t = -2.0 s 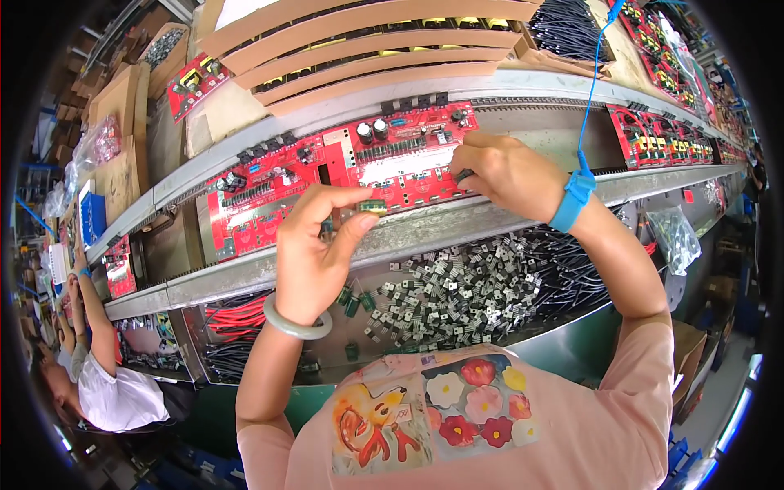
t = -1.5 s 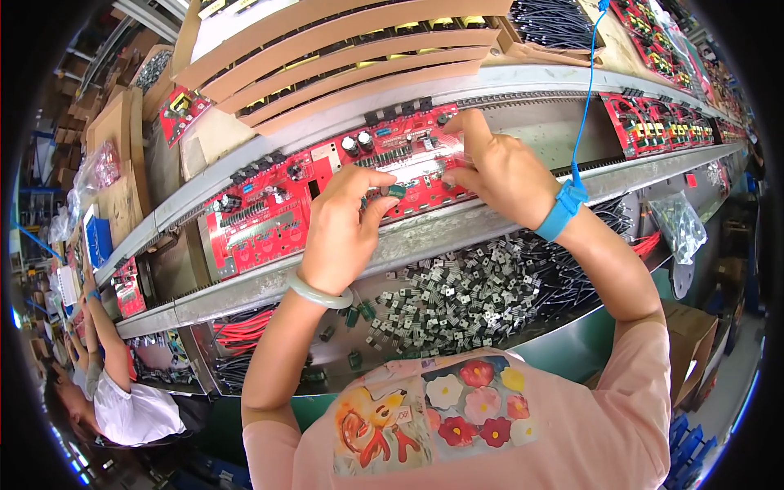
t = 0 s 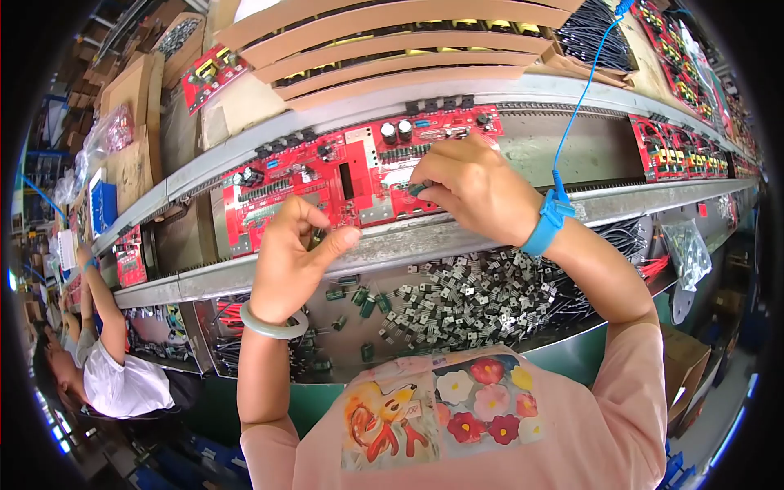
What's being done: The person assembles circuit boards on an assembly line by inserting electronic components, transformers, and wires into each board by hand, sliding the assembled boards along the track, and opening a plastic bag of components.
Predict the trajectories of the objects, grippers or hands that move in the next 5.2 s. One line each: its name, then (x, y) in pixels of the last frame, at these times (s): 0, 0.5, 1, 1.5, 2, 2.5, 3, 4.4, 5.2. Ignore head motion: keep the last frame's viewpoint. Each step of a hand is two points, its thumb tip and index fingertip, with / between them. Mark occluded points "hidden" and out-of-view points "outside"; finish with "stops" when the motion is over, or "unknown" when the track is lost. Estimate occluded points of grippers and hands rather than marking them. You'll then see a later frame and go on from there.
green capacitor: (419, 187) (420, 189) hidden hidden hidden hidden hidden (445, 188) (445, 188)
green capacitor: (317, 236) (328, 222) (338, 193) (358, 181) (362, 179) (367, 176) hidden hidden hidden
yellow transformer: hidden hidden hidden hidden hidden hidden hidden (348, 149) (410, 172)
left hand: (347, 228)/(319, 220) (339, 225)/(334, 204) (336, 200)/(336, 177) (353, 190)/(355, 173) (359, 185)/(367, 172) (360, 185)/(367, 166) (376, 188)/(381, 166) (346, 167)/(340, 120) (388, 191)/(408, 160)
right hand: (430, 195)/(424, 182) (433, 194)/(429, 182) (415, 203)/(414, 194) (417, 201)/(416, 195) (412, 209)/(414, 195) (412, 212)/(413, 198) (407, 208)/(408, 192) outside (655, 43)/(603, 13)

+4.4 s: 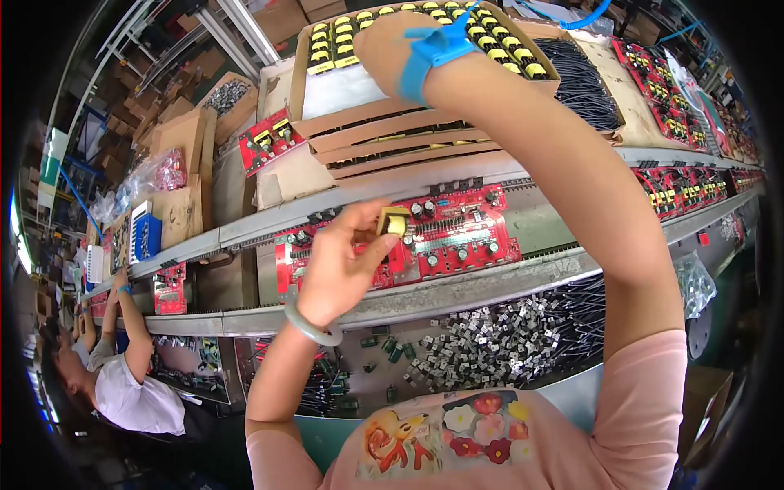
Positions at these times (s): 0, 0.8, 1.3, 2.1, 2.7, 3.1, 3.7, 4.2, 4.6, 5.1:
yellow transformer: (393, 223) (436, 242) (436, 244) stops
yellow transformer: hidden (606, 119) (500, 211) (459, 237) stops
yellow transformer: hidden (622, 162) (538, 213) (513, 217) (498, 219) (489, 232) stops
red wire: hidden hidden hidden hidden hidden (294, 359) (293, 351) (326, 294) (402, 255) (431, 284)
left hand: (390, 236)/(386, 200) (419, 257)/(435, 233) (418, 259)/(430, 235) (408, 274)/(430, 240) (276, 353)/(276, 345) (287, 370)/(287, 359) (284, 356)/(286, 350) (342, 306)/(332, 293) (417, 267)/(410, 254) (425, 282)/(433, 274)
right hand: (385, 64)/(383, 55) (620, 108)/(579, 95) (509, 229)/(500, 194) (475, 245)/(458, 232) (510, 230)/(487, 209) (506, 238)/(482, 219) (510, 238)/(492, 223) (616, 300)/(613, 290) (616, 304)/(614, 299) (641, 283)/(643, 276)

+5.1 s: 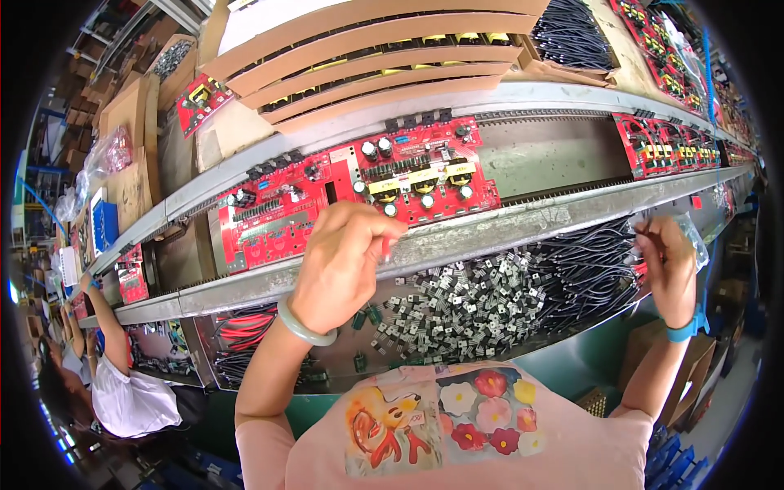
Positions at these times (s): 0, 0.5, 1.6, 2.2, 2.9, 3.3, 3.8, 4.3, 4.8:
red circuit board: (412, 175) (412, 175) (412, 175) (412, 175) (412, 175) (412, 175) (412, 175) (406, 172) (501, 152)
red wire: (386, 243) (375, 191) (410, 264) (410, 264) (382, 164) (366, 175) (364, 173) (564, 129) (564, 129)
black wire: (641, 233) (496, 168) (397, 166) (376, 166) hidden hidden (364, 176) (364, 176) hidden
left hand: (380, 238)/(388, 229) (385, 212)/(373, 196) (351, 158)/(376, 135) (344, 158)/(353, 149) (342, 171)/(353, 160) (330, 174)/(354, 143) (337, 169)/(343, 159) (325, 199)/(327, 190) (420, 202)/(434, 190)
right hand: (639, 242)/(642, 236) (489, 191)/(499, 187) (423, 190)/(427, 174) (419, 182)/(410, 171) (399, 213)/(395, 196) (385, 196)/(391, 184) (382, 204)/(389, 190) (399, 224)/(411, 210) (449, 205)/(456, 200)

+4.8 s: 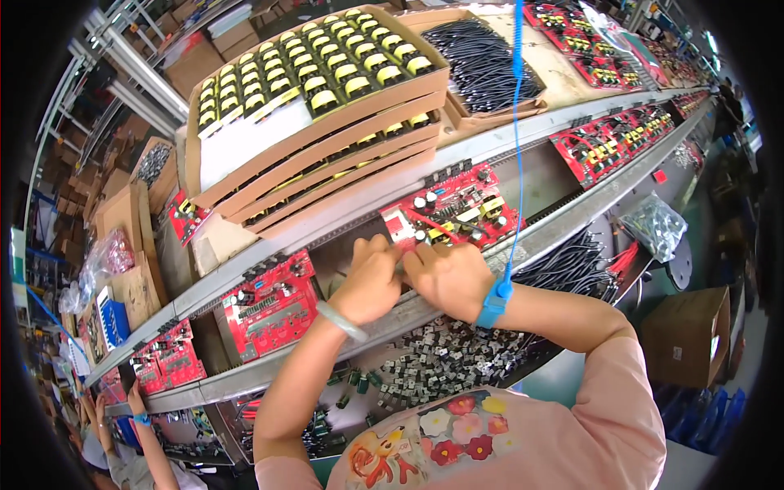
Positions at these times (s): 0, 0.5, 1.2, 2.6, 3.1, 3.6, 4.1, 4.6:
red circuit board: (451, 214) (520, 186) (510, 192) stops
red circuit board: (272, 306) (272, 306) (314, 289) (328, 283) stops
small metal terminal: hidden hidden hidden (414, 361) (398, 367) (380, 361) (363, 318) (368, 301)
left hand: (393, 275)/(403, 261) (355, 299)/(357, 265) (282, 330)/(259, 320) (411, 373)/(415, 356) (392, 374)/(399, 356) (374, 366)/(370, 357) (359, 329)/(357, 318) (363, 306)/(360, 301)
right hand: (416, 273)/(421, 267) (494, 226)/(502, 218) (434, 357)/(420, 348) (398, 286)/(392, 283) (396, 287)/(390, 285) (395, 287)/(389, 286) (398, 288)/(392, 288) (408, 372)/(393, 363)

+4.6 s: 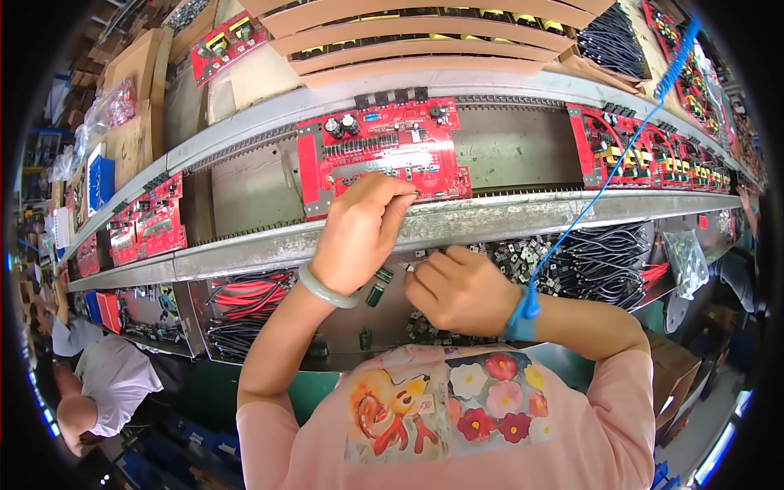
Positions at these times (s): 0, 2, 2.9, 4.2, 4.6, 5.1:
left hand: (408, 198)/(407, 190) (362, 208)/(365, 196) (371, 203)/(373, 197) (426, 299)/(439, 283) (432, 301)/(445, 280) (382, 296)/(403, 283)
right hand: (431, 293)/(419, 276) (413, 289)/(403, 278) (420, 299)/(433, 285) (373, 198)/(374, 194) (373, 197)/(374, 195) (389, 241)/(380, 228)

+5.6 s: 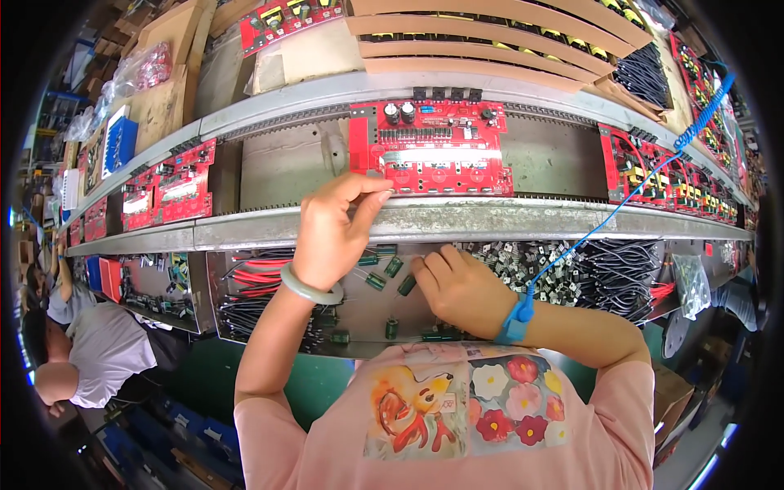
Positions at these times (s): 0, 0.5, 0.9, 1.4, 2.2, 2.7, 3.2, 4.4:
green capacitor: (407, 284) (411, 286) (414, 287) (419, 288) (502, 173) (495, 165) (489, 169) (482, 173)
green capacitor: (375, 281) (375, 281) (375, 281) (375, 281) hidden hidden hidden (411, 201)
left hand: (382, 195)/(384, 185) (383, 191)/(384, 185) (381, 193)/(382, 185) (389, 199)/(392, 187) (380, 269)/(384, 253) (384, 292)/(396, 263) (394, 290)/(411, 264) (406, 205)/(411, 180)
right hand: (432, 291)/(423, 266) (418, 306)/(407, 292) (422, 298)/(416, 286) (415, 302)/(415, 283) (506, 185)/(503, 162) (501, 174)/(500, 154) (495, 179)/(501, 167) (523, 165)/(515, 152)

